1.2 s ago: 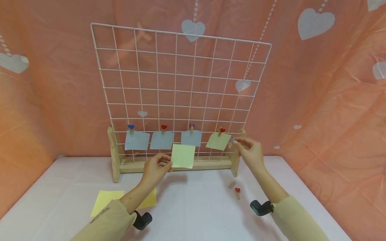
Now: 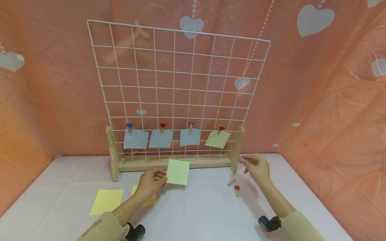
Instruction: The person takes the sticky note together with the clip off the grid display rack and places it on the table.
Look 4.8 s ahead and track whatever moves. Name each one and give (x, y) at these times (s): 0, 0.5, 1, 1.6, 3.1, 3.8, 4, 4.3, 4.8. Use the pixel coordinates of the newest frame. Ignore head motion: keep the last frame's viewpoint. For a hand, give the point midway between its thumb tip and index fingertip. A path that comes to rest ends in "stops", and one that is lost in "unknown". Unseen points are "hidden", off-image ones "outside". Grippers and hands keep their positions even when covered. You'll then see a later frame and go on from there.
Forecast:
light green sticky note: (178, 172) (177, 178) (176, 182) (172, 185) (161, 184) stops
wooden clip with light blue heart: (239, 161) (241, 171) (242, 179) (241, 181) hidden (237, 181) stops
left hand: (163, 178) (163, 183) (163, 188) (159, 188) (131, 169) (119, 160) (117, 157) (116, 153) (117, 146)
right hand: (239, 158) (242, 168) (241, 177) (242, 178) (211, 156) (188, 149) (182, 148) (172, 143) (157, 135)

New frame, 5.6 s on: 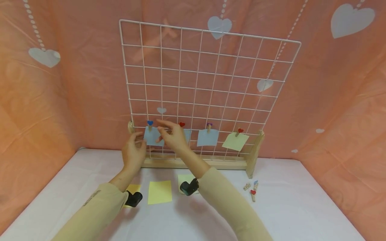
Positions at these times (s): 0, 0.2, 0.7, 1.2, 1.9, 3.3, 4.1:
light blue sticky note: (154, 137) (152, 137) (152, 137) (152, 138) (152, 143) (154, 155) (150, 166)
wooden clip with dark blue heart: (150, 125) (150, 125) (150, 125) (151, 126) (158, 129) (171, 144) (186, 154)
left hand: (141, 136) (142, 137) (143, 138) (142, 139) (140, 145) (140, 157) (136, 168)
right hand: (154, 124) (151, 123) (148, 122) (149, 123) (158, 126) (171, 142) (185, 152)

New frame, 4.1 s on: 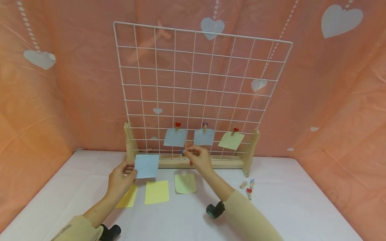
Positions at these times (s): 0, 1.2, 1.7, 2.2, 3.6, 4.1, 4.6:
light blue sticky note: (147, 166) (141, 180) (135, 186) (129, 195) (118, 222) (118, 222) hidden
wooden clip with dark blue heart: (182, 154) (209, 165) (220, 173) (228, 177) (236, 178) stops
left hand: (133, 169) (126, 182) (121, 188) (113, 197) (103, 222) (105, 222) unknown
right hand: (181, 152) (209, 163) (220, 170) (229, 175) (237, 177) stops

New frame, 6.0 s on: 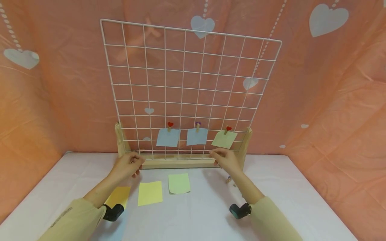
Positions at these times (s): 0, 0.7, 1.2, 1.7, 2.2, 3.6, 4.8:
light blue sticky note: (168, 137) (168, 137) (168, 137) (168, 137) (167, 138) (164, 143) (160, 160)
wooden clip with red heart: (170, 127) (170, 127) (170, 127) (170, 127) (170, 127) (175, 129) (187, 141)
left hand: (141, 161) (145, 145) (151, 141) (155, 139) (158, 140) (152, 145) (148, 163)
right hand: (208, 153) (193, 143) (184, 135) (176, 128) (168, 124) (173, 126) (186, 139)

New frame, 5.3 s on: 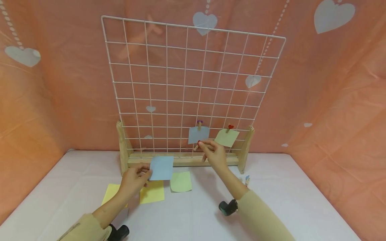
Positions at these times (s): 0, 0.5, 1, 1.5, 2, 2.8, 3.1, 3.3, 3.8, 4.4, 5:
light blue sticky note: (161, 168) (161, 176) (162, 184) (161, 194) (160, 202) (154, 217) (153, 222) (152, 223) (151, 222) (154, 223) (154, 223)
wooden clip with red heart: (198, 145) (205, 152) (215, 159) (223, 167) (227, 176) (228, 183) stops
left hand: (149, 171) (149, 179) (149, 187) (151, 193) (149, 203) (144, 213) (144, 218) (144, 217) (143, 214) (156, 179) (168, 153)
right hand: (196, 143) (204, 150) (213, 157) (221, 165) (225, 175) (226, 182) (226, 183) (226, 183) (227, 180) (225, 162) (218, 146)

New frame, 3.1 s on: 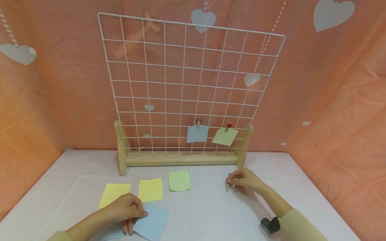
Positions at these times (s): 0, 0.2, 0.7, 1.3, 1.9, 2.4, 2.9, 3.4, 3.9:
left hand: (142, 217) (142, 217) (141, 213) (155, 178) (167, 152) (174, 139) (181, 135) (185, 134) (187, 134)
right hand: (225, 182) (225, 182) (226, 178) (224, 161) (217, 145) (211, 135) (205, 126) (199, 121) (196, 121)

